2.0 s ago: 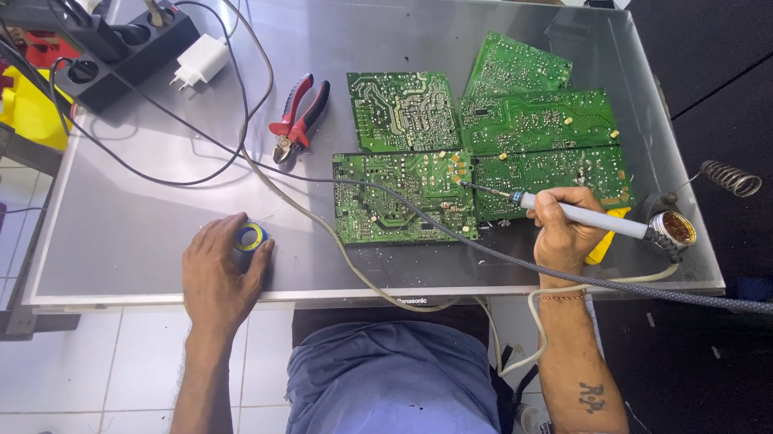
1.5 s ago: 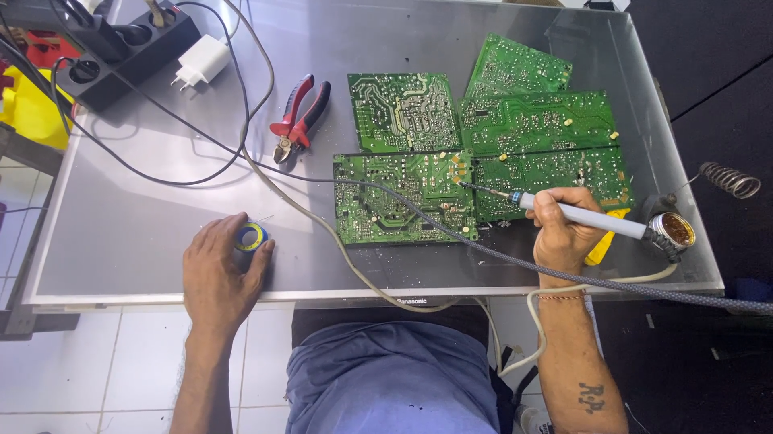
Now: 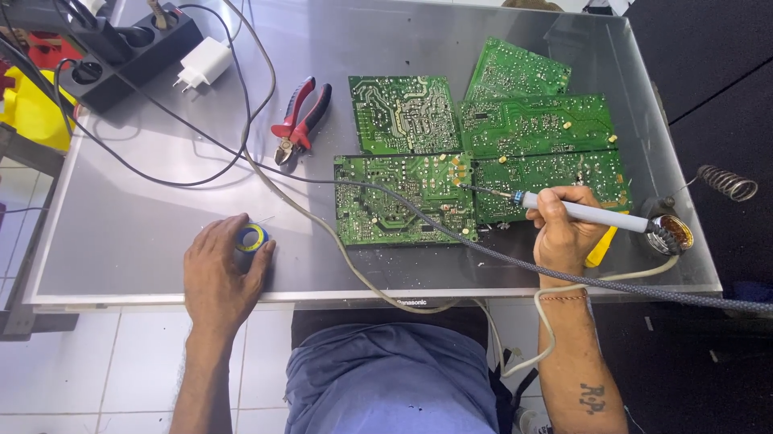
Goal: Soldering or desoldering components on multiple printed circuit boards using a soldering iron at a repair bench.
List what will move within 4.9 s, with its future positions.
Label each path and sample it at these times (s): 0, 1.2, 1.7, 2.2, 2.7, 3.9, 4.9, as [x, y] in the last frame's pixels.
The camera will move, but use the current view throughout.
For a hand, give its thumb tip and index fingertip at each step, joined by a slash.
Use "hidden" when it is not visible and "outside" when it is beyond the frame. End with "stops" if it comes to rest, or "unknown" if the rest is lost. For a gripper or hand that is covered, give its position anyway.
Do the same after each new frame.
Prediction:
grey soldering iron: [580, 212] [580, 213] [581, 214] [579, 214] [592, 212] [589, 154] [571, 156]
black braided cable: [423, 216] [423, 216] [423, 216] [423, 216] [423, 216] [423, 216] [449, 112]
left hand: [272, 242]/[246, 217] [272, 242]/[246, 216] [272, 242]/[246, 216] [272, 243]/[247, 216] [270, 244]/[247, 217] [346, 267]/[337, 235] [421, 100]/[446, 81]
right hand: [544, 190]/[548, 196] [545, 192]/[549, 198] [544, 192]/[548, 198] [543, 193]/[547, 197] [561, 195]/[565, 199] [561, 139]/[563, 148] [552, 149]/[555, 156]

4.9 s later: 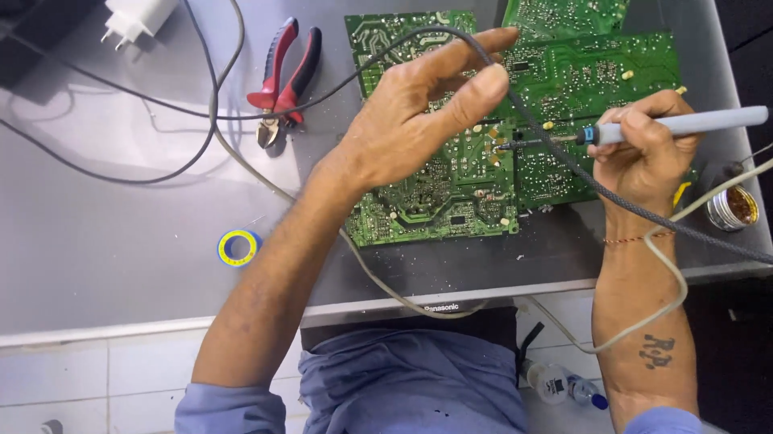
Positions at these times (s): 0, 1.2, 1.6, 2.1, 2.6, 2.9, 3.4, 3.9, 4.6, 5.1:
grey soldering iron: [652, 128] [632, 129] [625, 129] [622, 128] [624, 128] [626, 128] [638, 132] [709, 266] [669, 266] [667, 263]
black braided cable: [498, 75] [486, 87] [486, 85] [485, 86] [484, 85] [483, 85] [483, 87] [477, 98] [462, 96] [463, 97]
left hand: [496, 79]/[516, 35] [492, 123]/[496, 34] [491, 124]/[489, 30] [492, 130]/[488, 30] [493, 132]/[489, 32] [492, 132]/[489, 30] [493, 133]/[490, 32] [498, 131]/[493, 28] [493, 113]/[496, 24] [491, 114]/[492, 24]
right hand: [626, 118]/[629, 128] [600, 117]/[605, 121] [594, 117]/[596, 123] [588, 116]/[590, 122] [592, 116]/[594, 121] [593, 118]/[595, 122] [604, 119]/[609, 122] [677, 247]/[688, 243] [639, 250]/[645, 248] [640, 245]/[645, 247]

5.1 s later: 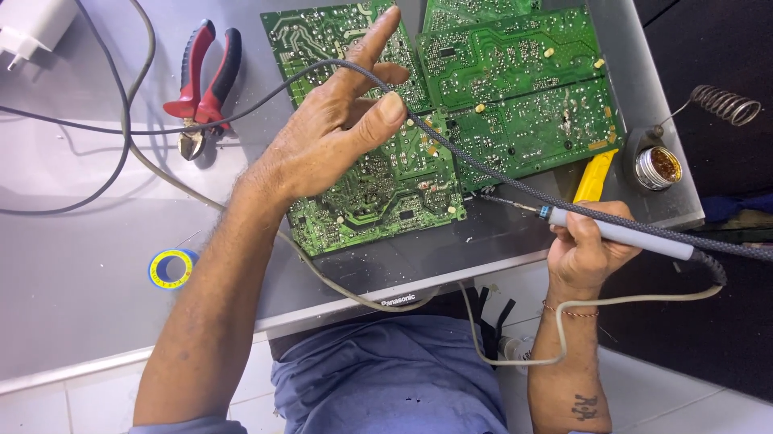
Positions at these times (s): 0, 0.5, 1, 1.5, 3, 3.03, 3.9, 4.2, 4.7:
grey soldering iron: [600, 229] [609, 241] [590, 204] [556, 135] [544, 135] [545, 135] [543, 131] stops
left hand: [394, 102]/[391, 13] [395, 104]/[387, 16] [384, 104]/[378, 10] stops
right hand: [575, 215]/[580, 217] [588, 225]/[594, 230] [572, 194]/[578, 197] [529, 125]/[536, 129] [519, 124]/[526, 132] [519, 124]/[526, 132] [519, 118]/[525, 125] stops

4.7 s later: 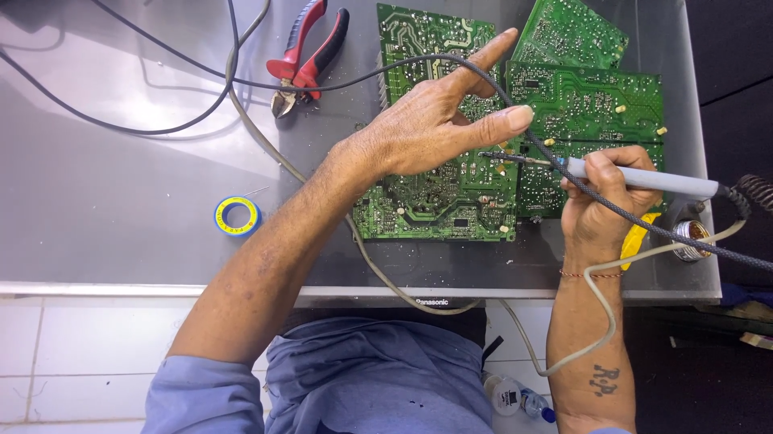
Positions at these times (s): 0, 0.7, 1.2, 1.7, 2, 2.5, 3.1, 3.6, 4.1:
grey soldering iron: [616, 175] [619, 175] [615, 173] [617, 176] [615, 175] [627, 179] [605, 174] stops
right hand: [595, 157]/[598, 165] [598, 155]/[602, 166] [593, 158]/[596, 164] [598, 157]/[600, 164] [595, 158]/[597, 165] [608, 160]/[609, 168] [583, 157]/[585, 163] stops

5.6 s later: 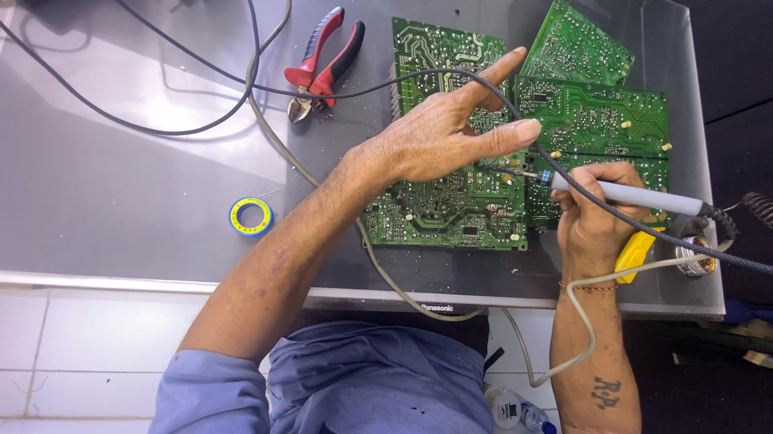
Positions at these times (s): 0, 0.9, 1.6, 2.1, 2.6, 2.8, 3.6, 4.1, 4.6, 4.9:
grey soldering iron: [601, 189] [601, 188] [605, 192] [662, 263] [653, 308] [667, 327] [673, 354] [643, 329] [631, 297] [622, 294]
black braided cable: [513, 110] [510, 100] [510, 104] [501, 117] [502, 123] [507, 126] [484, 244] [470, 232] [504, 162] [518, 125]
green circuit board with orange patches: [446, 194] [446, 194] [446, 194] [446, 194] [446, 194] [446, 194] [435, 195] [421, 190] stops
left hand: [527, 129]/[523, 47] [514, 116]/[492, 92] [516, 123]/[488, 94] [520, 125]/[485, 87] [514, 153]/[475, 130] [519, 155]/[479, 148] [516, 267]/[540, 232] [493, 256]/[520, 224] [551, 192]/[578, 196] [520, 96]/[514, 169]
right hand: [577, 170]/[581, 176] [576, 172]/[583, 175] [581, 175]/[588, 179] [652, 243]/[651, 251] [638, 286]/[642, 292] [651, 308]/[654, 311] [662, 332]/[664, 334] [625, 308]/[626, 311] [609, 275]/[613, 276] [599, 273]/[608, 273]

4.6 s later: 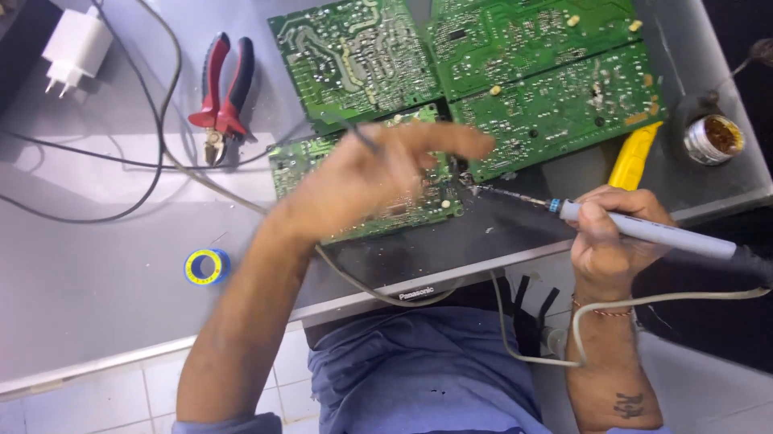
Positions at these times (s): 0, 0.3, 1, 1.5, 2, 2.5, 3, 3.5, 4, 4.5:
grey soldering iron: [620, 224] [610, 223] [609, 222] [605, 219] [628, 226] [569, 149] [538, 103] [524, 85] [520, 90] [510, 92]
black braided cable: [377, 149] [362, 110] [339, 55] [356, 67] [344, 66] [325, 62] [328, 60] [327, 62] [341, 62] [343, 61]
left hand: [425, 168]/[485, 150] [341, 82]/[387, 153] [312, 60]/[339, 40] [344, 83]/[333, 41] [335, 87]/[320, 43] [312, 78]/[298, 33] [308, 76]/[298, 33] [312, 80]/[300, 38] [329, 84]/[300, 39] [334, 86]/[303, 41]
right hand: [588, 207]/[595, 207] [579, 207]/[590, 204] [581, 208]/[588, 206] [577, 203]/[586, 204] [601, 212]/[606, 212] [540, 138]/[550, 132] [503, 94]/[508, 99] [493, 78]/[499, 82] [485, 81]/[489, 84] [476, 81]/[483, 88]

